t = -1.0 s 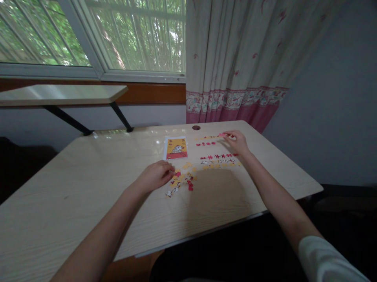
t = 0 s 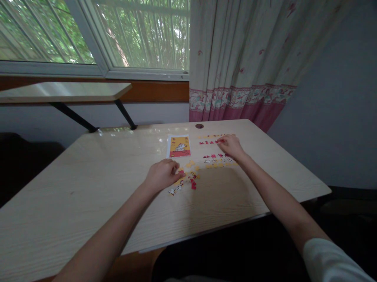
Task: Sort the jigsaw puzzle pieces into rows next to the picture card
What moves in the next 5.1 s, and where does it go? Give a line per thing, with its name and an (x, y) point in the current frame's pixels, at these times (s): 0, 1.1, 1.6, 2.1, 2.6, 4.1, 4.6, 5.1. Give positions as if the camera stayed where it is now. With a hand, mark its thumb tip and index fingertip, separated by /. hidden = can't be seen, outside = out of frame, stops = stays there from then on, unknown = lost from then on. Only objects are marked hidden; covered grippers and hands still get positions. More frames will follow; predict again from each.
red puzzle piece: (181, 172) (185, 167) (207, 144) (214, 140) (213, 142) (228, 141) stops
yellow puzzle piece: hidden hidden hidden hidden hidden (185, 162) (189, 165) (199, 155)
left hand: (183, 173)/(176, 171) (188, 167)/(186, 161) (181, 168)/(183, 168) (179, 168)/(181, 169) (175, 166)/(174, 164) (183, 163)/(182, 160) (186, 167)/(185, 162) (184, 165)/(184, 161)
right hand: (219, 143)/(218, 142) (191, 171)/(189, 166) (210, 148)/(209, 143) (216, 143)/(215, 138) (216, 145)/(216, 139) (201, 157)/(199, 153) (190, 171)/(191, 164) (200, 159)/(199, 152)

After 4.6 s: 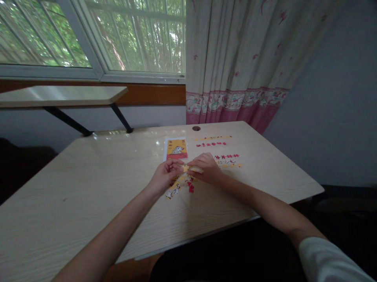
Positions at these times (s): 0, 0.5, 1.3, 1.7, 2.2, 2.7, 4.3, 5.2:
yellow puzzle piece: (186, 168) (195, 158) (211, 143) (238, 136) (232, 137) hidden (233, 136) (233, 136)
yellow puzzle piece: hidden hidden hidden hidden hidden hidden (186, 168) (196, 155)
left hand: (183, 170)/(182, 165) (181, 168)/(181, 164) (173, 173)/(176, 175) (173, 172)/(177, 174) (173, 173)/(176, 175) (173, 173)/(175, 174) (185, 169)/(182, 169) (176, 165)/(177, 163)
right hand: (187, 174)/(188, 166) (197, 161)/(196, 155) (214, 145)/(213, 139) (239, 136)/(240, 135) (232, 139)/(232, 136) (226, 143)/(224, 143) (189, 173)/(189, 167) (199, 158)/(197, 153)

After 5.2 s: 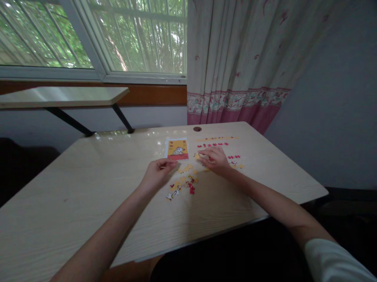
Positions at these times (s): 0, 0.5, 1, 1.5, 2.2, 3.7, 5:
yellow puzzle piece: (197, 156) (207, 146) (238, 130) (243, 136) (241, 137) hidden (239, 137)
yellow puzzle piece: hidden hidden hidden hidden hidden (176, 171) (189, 168)
left hand: (176, 165)/(177, 164) (176, 173)/(180, 170) (176, 172)/(179, 172) (176, 172)/(179, 172) (176, 173)/(179, 171) (176, 173)/(178, 172) (186, 172)/(185, 168)
right hand: (200, 159)/(198, 154) (209, 151)/(207, 146) (238, 132)/(238, 129) (245, 138)/(243, 135) (242, 139)/(240, 138) (234, 138)/(232, 136) (194, 170)/(194, 166)

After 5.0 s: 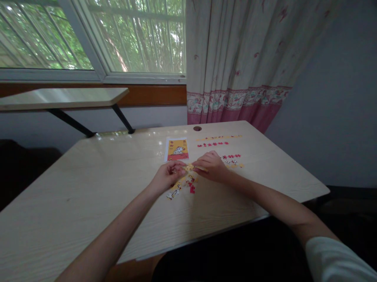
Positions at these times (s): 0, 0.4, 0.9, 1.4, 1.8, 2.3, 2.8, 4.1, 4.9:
yellow puzzle piece: (189, 168) (202, 156) (221, 156) (251, 164) stops
yellow puzzle piece: hidden hidden hidden hidden (179, 172) (182, 167) (188, 169) (207, 149) (195, 139)
left hand: (186, 171)/(185, 167) (174, 170)/(175, 170) (177, 172)/(181, 167) (180, 172)/(182, 171) (178, 173)/(179, 173) (182, 170)/(182, 169) (188, 173)/(183, 172) (173, 166)/(173, 167) (171, 170)/(171, 172)
right hand: (195, 170)/(194, 166) (205, 158)/(205, 153) (224, 158)/(223, 157) (252, 166)/(254, 167) (251, 164)/(250, 163) (209, 159)/(206, 162) (190, 174)/(190, 168) (209, 153)/(209, 147) (197, 140)/(197, 137)

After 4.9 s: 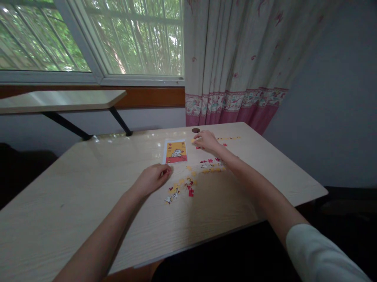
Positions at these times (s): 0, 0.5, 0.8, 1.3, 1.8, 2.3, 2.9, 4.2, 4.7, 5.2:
yellow puzzle piece: (193, 173) (193, 173) (193, 173) (194, 175) (194, 175) (194, 175) (184, 169) (205, 174) (207, 178) hidden
left hand: (170, 173)/(170, 175) (170, 174)/(170, 177) (174, 177)/(174, 180) (178, 179)/(178, 181) (179, 179)/(180, 181) (180, 179)/(182, 182) (183, 173)/(182, 177) (172, 173)/(173, 176) stops
right hand: (195, 142)/(195, 139) (193, 146)/(193, 144) (194, 173)/(194, 169) (196, 178)/(195, 173) (197, 178)/(195, 174) (196, 178)/(195, 176) (187, 174)/(186, 167) (207, 177)/(207, 172) (212, 180)/(210, 177) (193, 172)/(196, 169)

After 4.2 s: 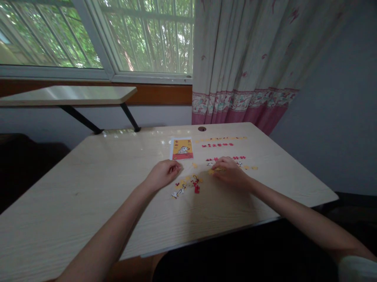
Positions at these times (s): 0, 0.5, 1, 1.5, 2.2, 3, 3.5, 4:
left hand: (179, 169)/(179, 172) (180, 170)/(179, 173) (180, 170)/(180, 174) (183, 172)/(183, 175) (186, 170)/(187, 171) (189, 165)/(186, 169) (189, 166)/(188, 167) (187, 164)/(186, 165)
right hand: (213, 174)/(213, 170) (217, 178)/(216, 175) (199, 169)/(202, 166) (198, 168)/(196, 168) (194, 171)/(193, 170) (187, 171)/(189, 164) (191, 169)/(187, 164) (198, 161)/(197, 157)

